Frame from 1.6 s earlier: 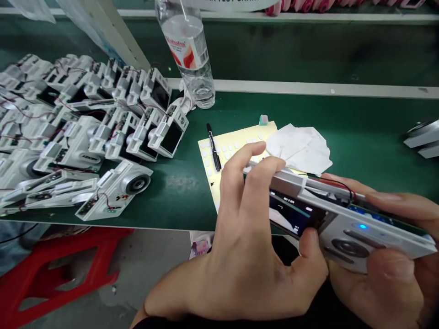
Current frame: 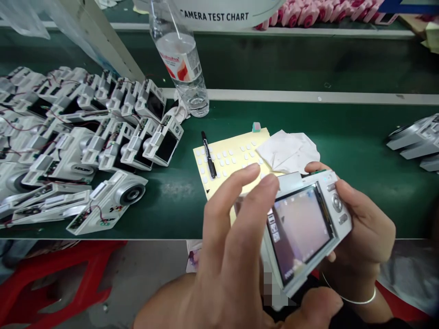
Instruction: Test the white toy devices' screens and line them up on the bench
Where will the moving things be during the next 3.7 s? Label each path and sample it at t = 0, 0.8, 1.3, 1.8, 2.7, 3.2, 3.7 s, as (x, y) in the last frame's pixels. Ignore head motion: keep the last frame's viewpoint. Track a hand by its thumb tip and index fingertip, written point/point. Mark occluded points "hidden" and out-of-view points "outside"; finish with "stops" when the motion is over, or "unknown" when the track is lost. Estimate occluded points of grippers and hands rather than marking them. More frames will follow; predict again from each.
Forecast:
white toy camera with screen: (302, 228) (280, 155) (262, 158) (261, 158) (262, 159) (262, 166) (272, 183)
right hand: (337, 180)/(309, 171) (306, 160)/(304, 133) (276, 161)/(277, 140) (275, 159)/(276, 141) (277, 162)/(275, 142) (278, 151)/(272, 147) (285, 167)/(273, 155)

